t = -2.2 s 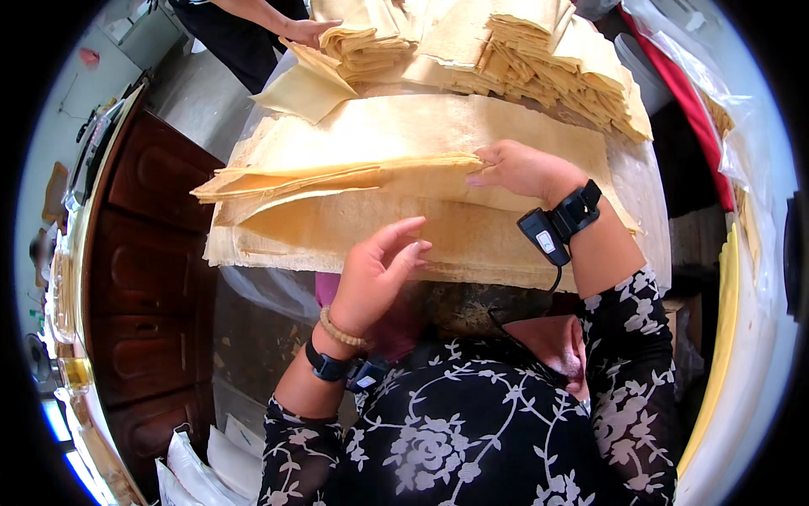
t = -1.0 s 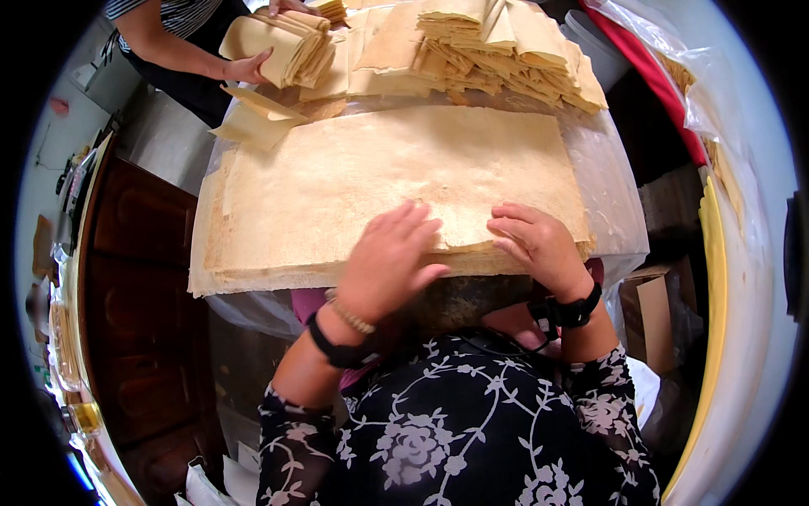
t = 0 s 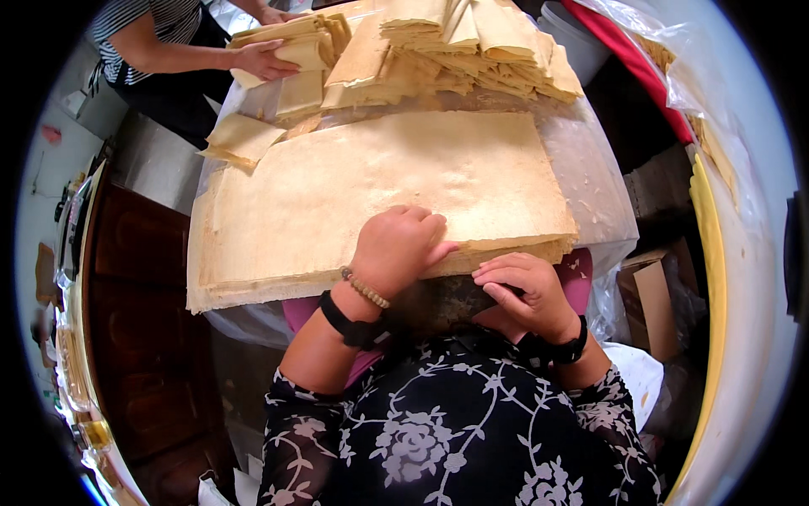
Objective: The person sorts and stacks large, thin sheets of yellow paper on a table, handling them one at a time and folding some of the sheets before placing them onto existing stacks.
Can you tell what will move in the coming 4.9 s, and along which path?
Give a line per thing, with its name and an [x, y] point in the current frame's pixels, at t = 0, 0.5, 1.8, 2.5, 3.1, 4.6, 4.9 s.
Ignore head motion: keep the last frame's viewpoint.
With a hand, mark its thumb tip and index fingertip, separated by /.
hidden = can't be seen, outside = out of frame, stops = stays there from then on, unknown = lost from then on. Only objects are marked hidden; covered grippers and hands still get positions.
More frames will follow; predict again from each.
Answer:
large thin yellow sheet: [386, 185] [389, 166] [400, 192] [435, 189] [330, 204] [322, 226] [344, 240]
left hand: [444, 244]/[435, 225] [414, 207]/[422, 189] [343, 248]/[320, 214] [381, 281]/[376, 232] [235, 244]/[267, 233] [243, 303]/[280, 302] [264, 304]/[289, 306]
right hand: [487, 286]/[483, 280] [472, 257]/[468, 242] [575, 208]/[571, 196] [563, 178]/[554, 165] [286, 265]/[271, 231] [394, 179]/[400, 187] [424, 199]/[423, 204]

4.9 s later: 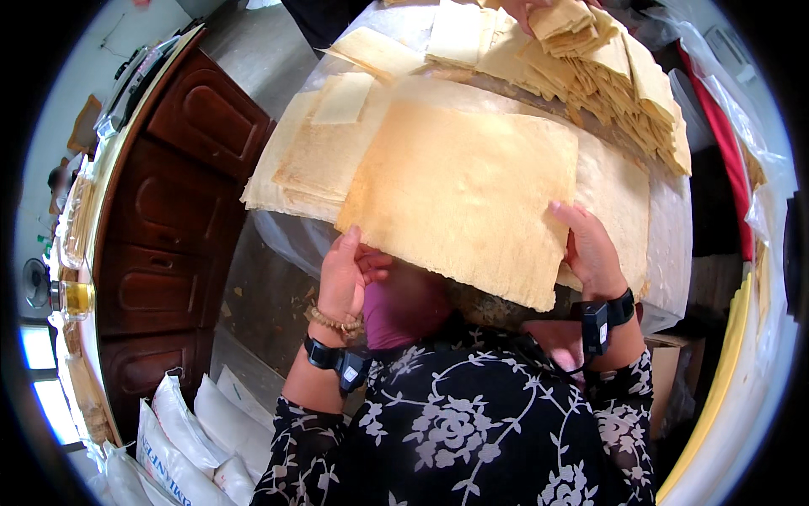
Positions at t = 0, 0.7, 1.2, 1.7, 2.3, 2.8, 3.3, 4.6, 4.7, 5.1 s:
large thin yellow sheet: [461, 200] [464, 203] [629, 133] [498, 178] [495, 185] [501, 204] [499, 187] [483, 185] [485, 185] [466, 31]
left hand: [343, 225]/[366, 238] [362, 178]/[362, 164] [511, 148]/[571, 144] [421, 217]/[433, 209] [440, 191]/[434, 152] [422, 230]/[444, 212] [431, 161]/[412, 167] [458, 166]/[451, 155] [461, 166]/[456, 156] [425, 36]/[428, 36]
right hand: [552, 200]/[544, 203] [544, 231]/[536, 231] [627, 228]/[675, 204] [560, 249]/[555, 234] [529, 248]/[525, 211] [567, 247]/[562, 238] [564, 171]/[570, 183] [521, 198]/[523, 160] [523, 198]/[525, 158] [578, 210]/[588, 184]

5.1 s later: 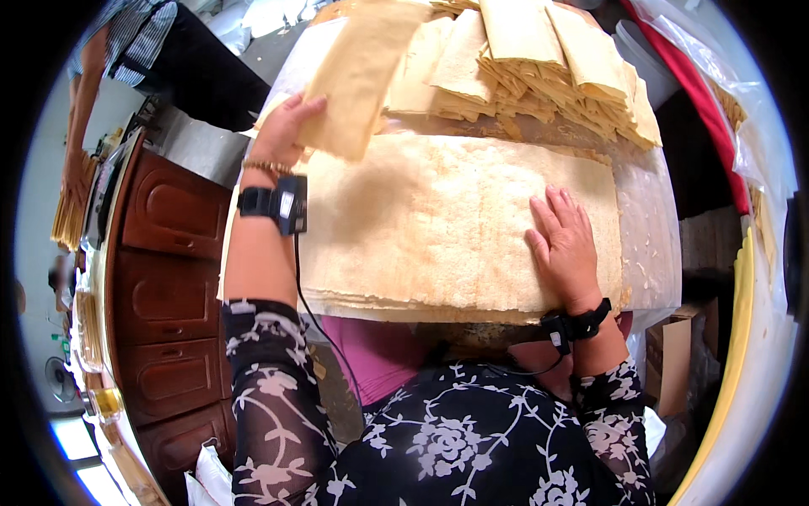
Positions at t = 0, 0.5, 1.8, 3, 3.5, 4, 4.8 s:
large thin yellow sheet: [442, 221] [442, 221] [464, 205] [420, 199] [418, 204] [415, 208] [420, 75]
left hand: [322, 98]/[329, 93] [371, 107]/[359, 86] [453, 278]/[460, 258] [320, 218]/[326, 206] [328, 214]/[319, 210] [336, 199]/[343, 202] [319, 164]/[329, 122]
right hand: [533, 230]/[539, 198] [532, 230]/[538, 198] [591, 235]/[573, 229] [379, 261]/[378, 233] [450, 242]/[445, 215] [446, 255]/[436, 225] [598, 188]/[675, 133]

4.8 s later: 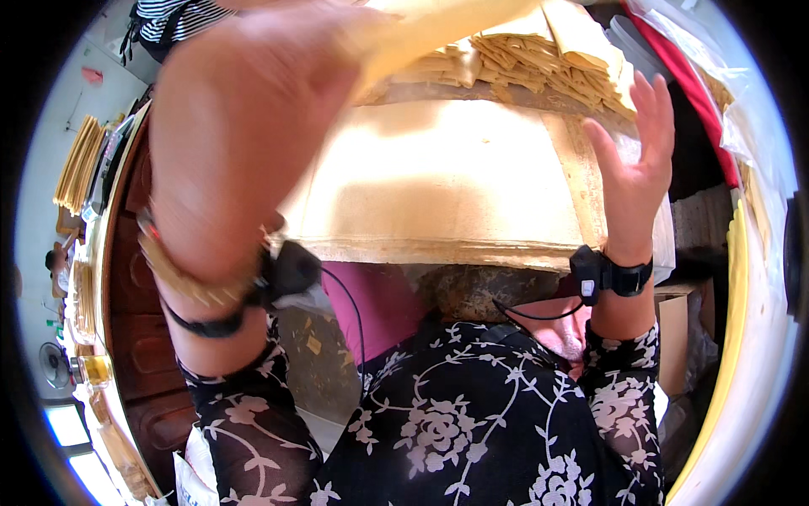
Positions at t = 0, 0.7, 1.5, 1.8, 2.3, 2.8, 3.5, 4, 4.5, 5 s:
large thin yellow sheet: [436, 25] [453, 189] [453, 179] [455, 176] [463, 198] [472, 191] [458, 193] [401, 42] [408, 51] [408, 51]
left hand: [362, 61]/[371, 37] [379, 281]/[403, 246] [391, 201]/[377, 179] [420, 217]/[435, 187] [388, 194]/[386, 200] [484, 227]/[476, 165] [432, 182]/[426, 151] [376, 49]/[383, 50] [400, 70]/[390, 58] [505, 241]/[514, 210]
right hand: [584, 123]/[645, 76] [530, 251]/[511, 237] [505, 210]/[506, 173] [509, 223]/[499, 192] [537, 183]/[535, 186] [524, 172]/[537, 176] [483, 199]/[485, 158] [604, 196]/[610, 176] [600, 192]/[607, 174] [609, 196]/[611, 182]

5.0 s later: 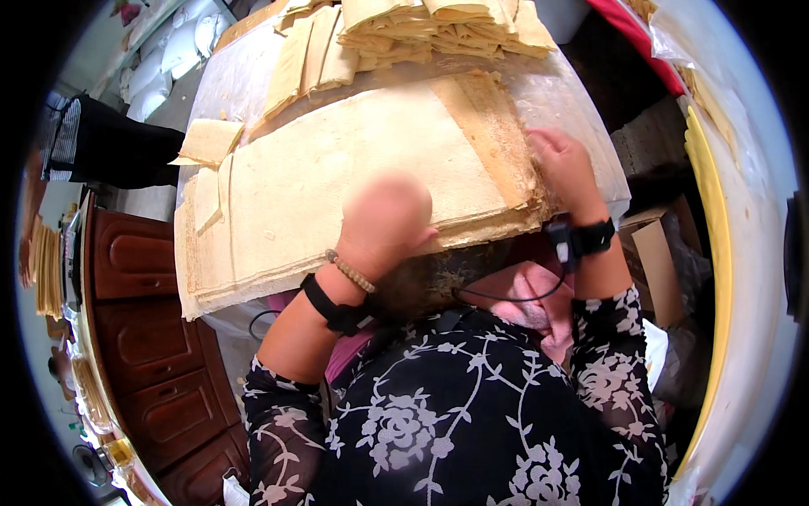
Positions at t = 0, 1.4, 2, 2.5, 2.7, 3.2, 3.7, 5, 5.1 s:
large thin yellow sheet: [367, 171] [351, 175] [326, 181] [158, 158] [132, 169] [318, 184] [400, 157] [288, 187] [289, 188]
left hand: [423, 230]/[421, 196] [413, 243]/[410, 205] [389, 148]/[391, 136] [55, 161]/[64, 157] unknown
right hand: [528, 145]/[529, 129] [508, 143]/[516, 162] [453, 129]/[433, 130] [423, 204]/[415, 169] [421, 202]/[414, 169] [496, 188]/[467, 180] [575, 161]/[563, 157] [222, 235]/[226, 237] [224, 249]/[228, 248]

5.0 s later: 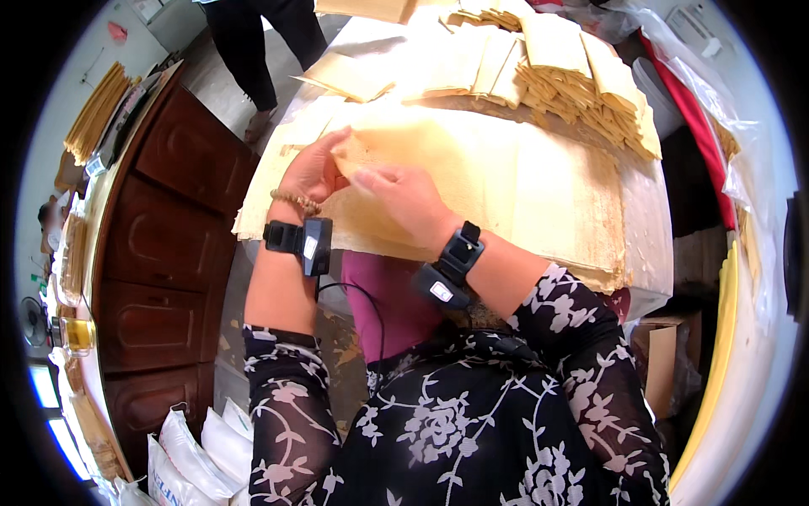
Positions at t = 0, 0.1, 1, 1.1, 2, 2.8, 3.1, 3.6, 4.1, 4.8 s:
large thin yellow sheet: [415, 162] [410, 162] [403, 171] [406, 175] [467, 107] [462, 192] [462, 181] [447, 175] [455, 174] [450, 197]
left hand: [332, 120]/[363, 130] [342, 129]/[355, 134] [321, 158]/[314, 158] [328, 163]/[322, 163] [408, 119]/[415, 113] [415, 262]/[449, 243] [416, 226]/[420, 212] [410, 210]/[387, 184] [405, 222]/[416, 193] [392, 195]/[371, 206]
right hand: [361, 171]/[355, 175] [350, 184]/[346, 186] [419, 211]/[422, 178] [439, 190]/[449, 158] [619, 195]/[590, 174] [527, 259]/[501, 268] [544, 261]/[519, 253] [482, 239]/[478, 210] [527, 201]/[519, 192] [508, 175]/[525, 188]

